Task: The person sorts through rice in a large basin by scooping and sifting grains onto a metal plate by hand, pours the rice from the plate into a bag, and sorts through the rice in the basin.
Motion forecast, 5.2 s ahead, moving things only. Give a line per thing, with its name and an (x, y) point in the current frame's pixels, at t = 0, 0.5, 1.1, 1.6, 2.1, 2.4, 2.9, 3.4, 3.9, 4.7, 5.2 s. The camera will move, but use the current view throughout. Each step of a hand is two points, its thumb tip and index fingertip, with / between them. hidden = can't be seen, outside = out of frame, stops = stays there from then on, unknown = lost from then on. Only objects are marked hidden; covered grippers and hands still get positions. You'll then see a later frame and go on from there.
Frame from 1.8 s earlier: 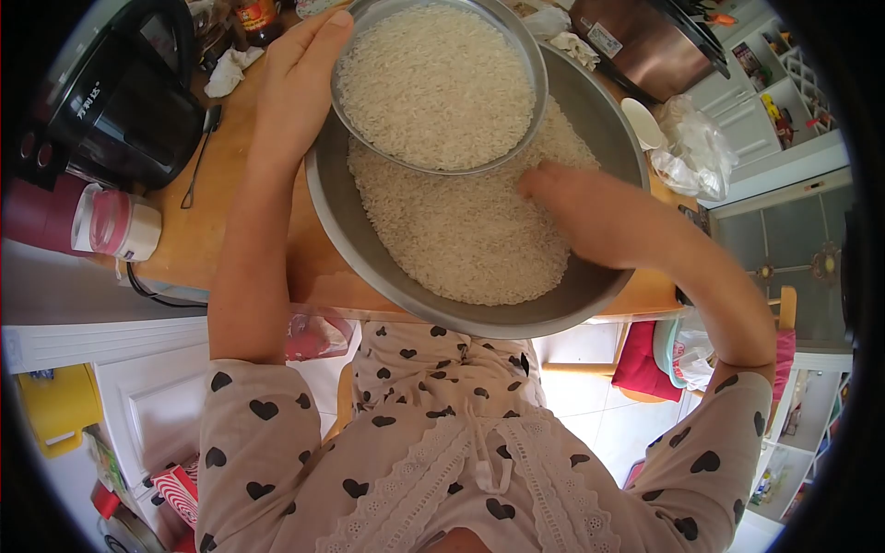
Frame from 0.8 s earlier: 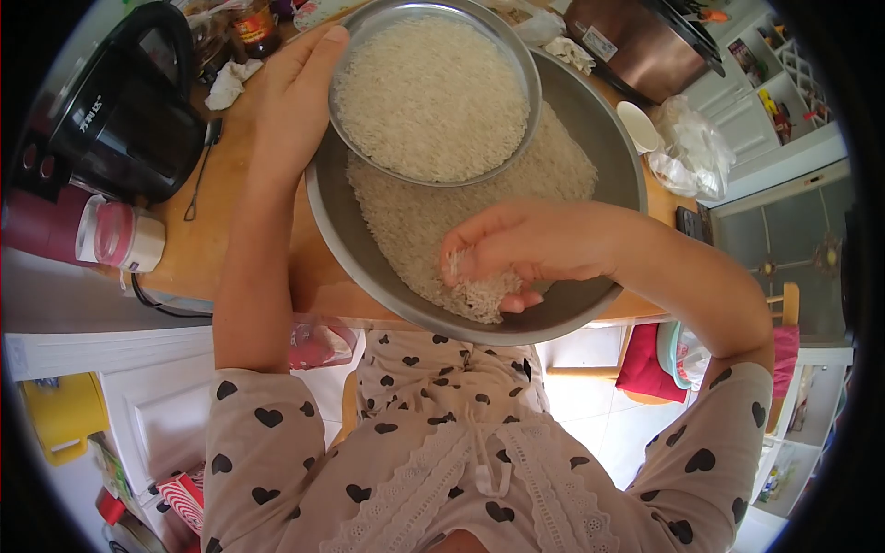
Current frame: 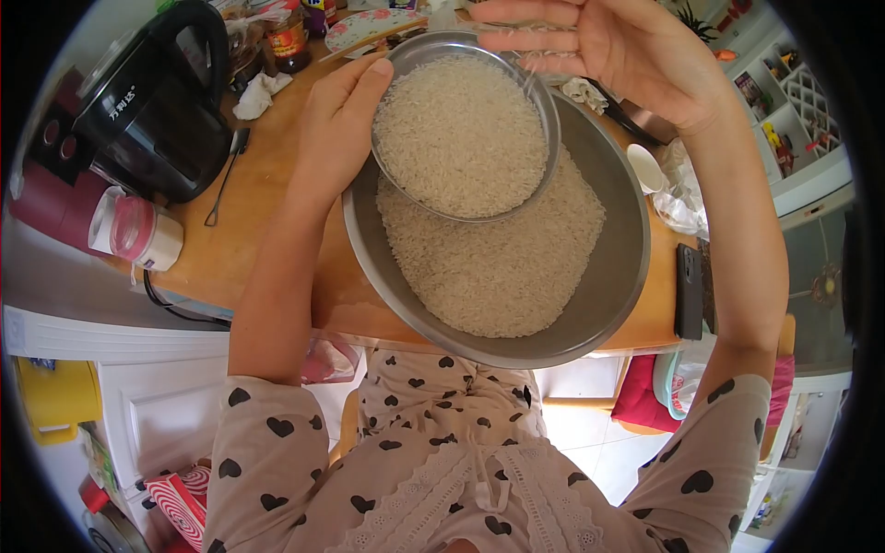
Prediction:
right hand: outside (567, 262)/(550, 248) (546, 304)/(523, 300) (541, 290)/(532, 282) (507, 300)/(516, 284) (488, 320)/(490, 324) (525, 137)/(501, 171) outside (576, 228)/(566, 202) (528, 293)/(542, 272) (467, 305)/(462, 316)

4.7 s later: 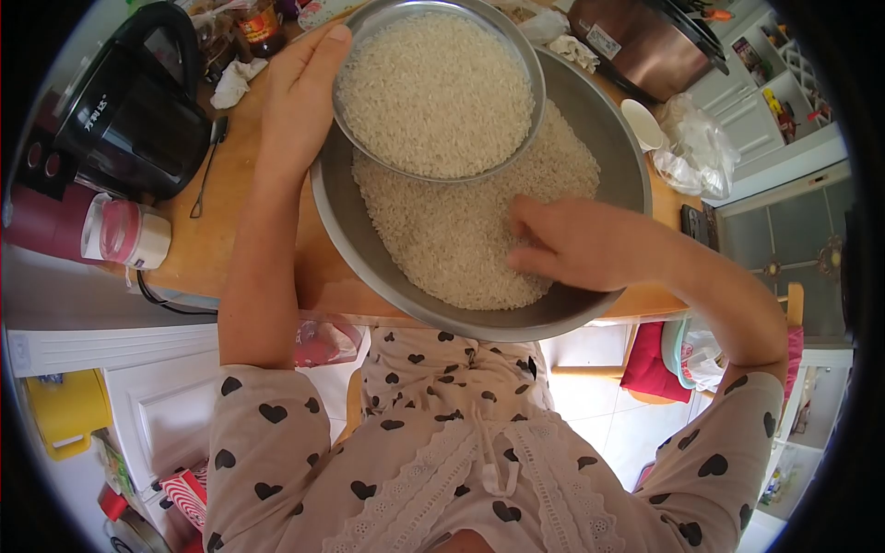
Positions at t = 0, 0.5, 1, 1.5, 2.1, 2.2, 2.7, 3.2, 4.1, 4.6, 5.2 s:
right hand: (519, 259)/(535, 236) (446, 275)/(446, 287) (497, 80)/(483, 128) outside outside outside (558, 210)/(552, 189) (510, 242)/(485, 223) (469, 297)/(471, 279) (532, 203)/(528, 207) outside

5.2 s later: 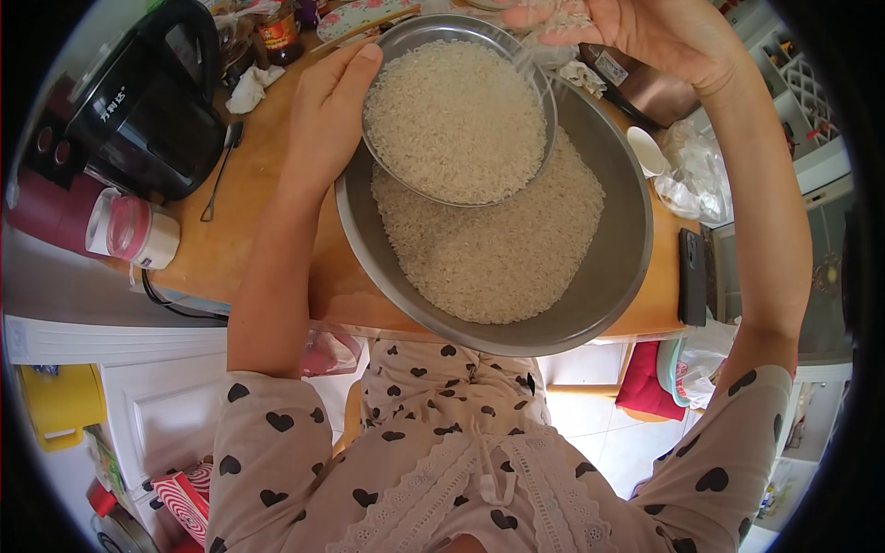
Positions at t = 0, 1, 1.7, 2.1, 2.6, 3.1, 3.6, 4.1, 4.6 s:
right hand: outside (549, 255)/(527, 228) (564, 239)/(561, 227) (493, 319)/(501, 282) (541, 236)/(539, 230) outside outside/(567, 22) (547, 259)/(532, 227) (547, 287)/(531, 271)

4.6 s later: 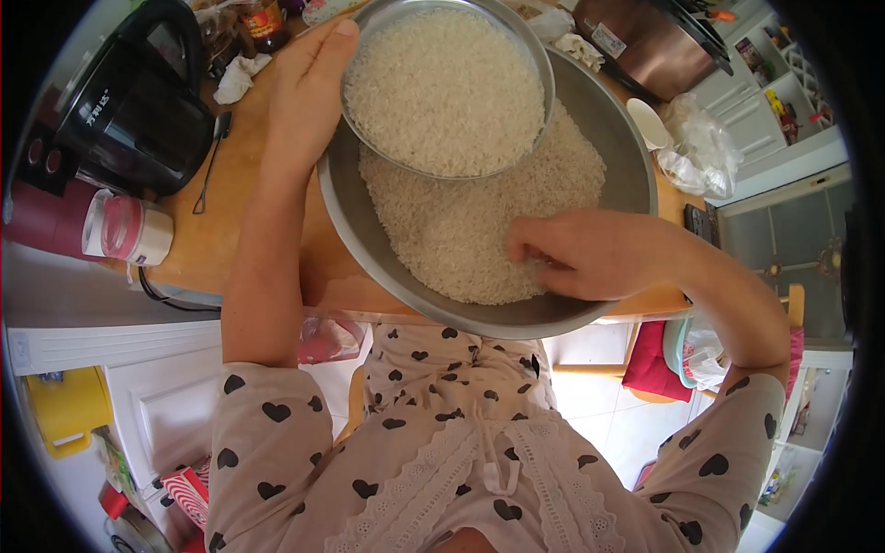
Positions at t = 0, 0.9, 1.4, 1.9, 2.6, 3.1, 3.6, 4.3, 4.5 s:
right hand: (547, 264)/(530, 248) (504, 292)/(516, 263) (537, 271)/(532, 261) outside/(458, 30) outside (554, 237)/(539, 207) (565, 212)/(551, 197) (485, 284)/(507, 263) (492, 282)/(491, 284)

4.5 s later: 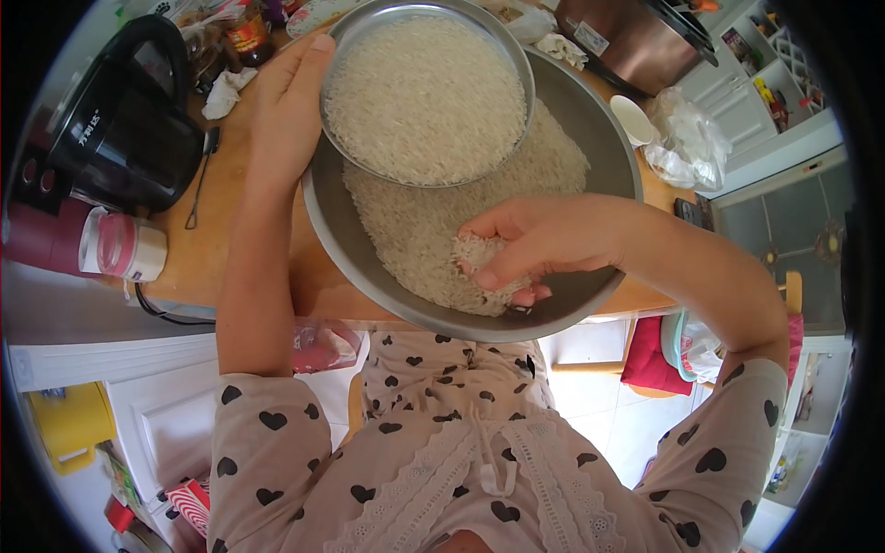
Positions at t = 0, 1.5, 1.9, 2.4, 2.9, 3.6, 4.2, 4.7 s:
right hand: (475, 288)/(475, 289) (561, 213)/(540, 190) (522, 229)/(499, 207) (470, 290)/(489, 257) (500, 247)/(513, 239) unknown

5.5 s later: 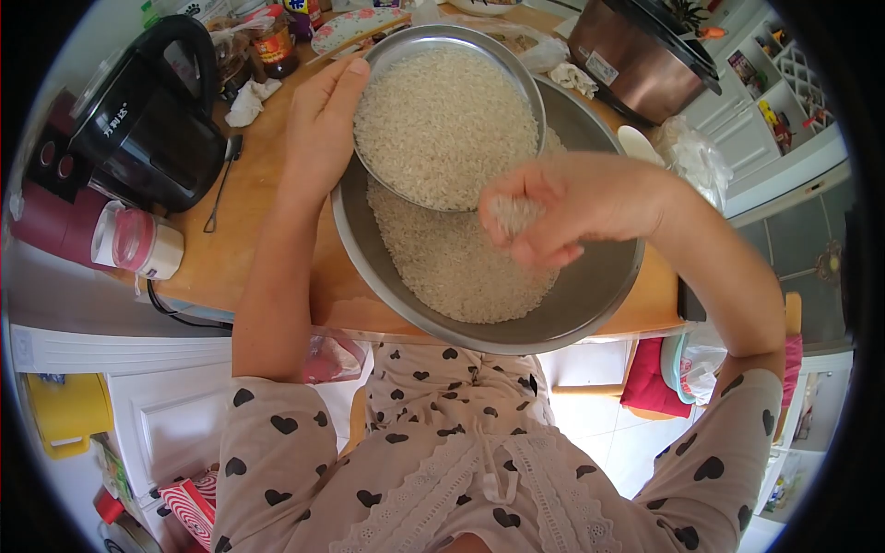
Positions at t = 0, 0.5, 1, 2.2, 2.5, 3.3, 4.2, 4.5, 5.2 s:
small round metal plate of rice: (448, 118) (447, 119) (449, 119) (419, 101) (312, 140) (255, 379) (308, 379) (316, 372) (315, 373)
left hand: (361, 61)/(380, 67) (360, 60)/(373, 64) (358, 60)/(375, 66) (311, 70)/(339, 74) (187, 147)/(223, 128) (202, 405)/(209, 382) (298, 410)/(302, 407) (313, 402)/(311, 396) (318, 400)/(314, 399)
right hand: (518, 267)/(507, 254) (491, 19)/(450, 19) outside (588, 260)/(590, 262) (588, 261)/(584, 262) (588, 240)/(571, 242) (604, 225)/(589, 223) stops

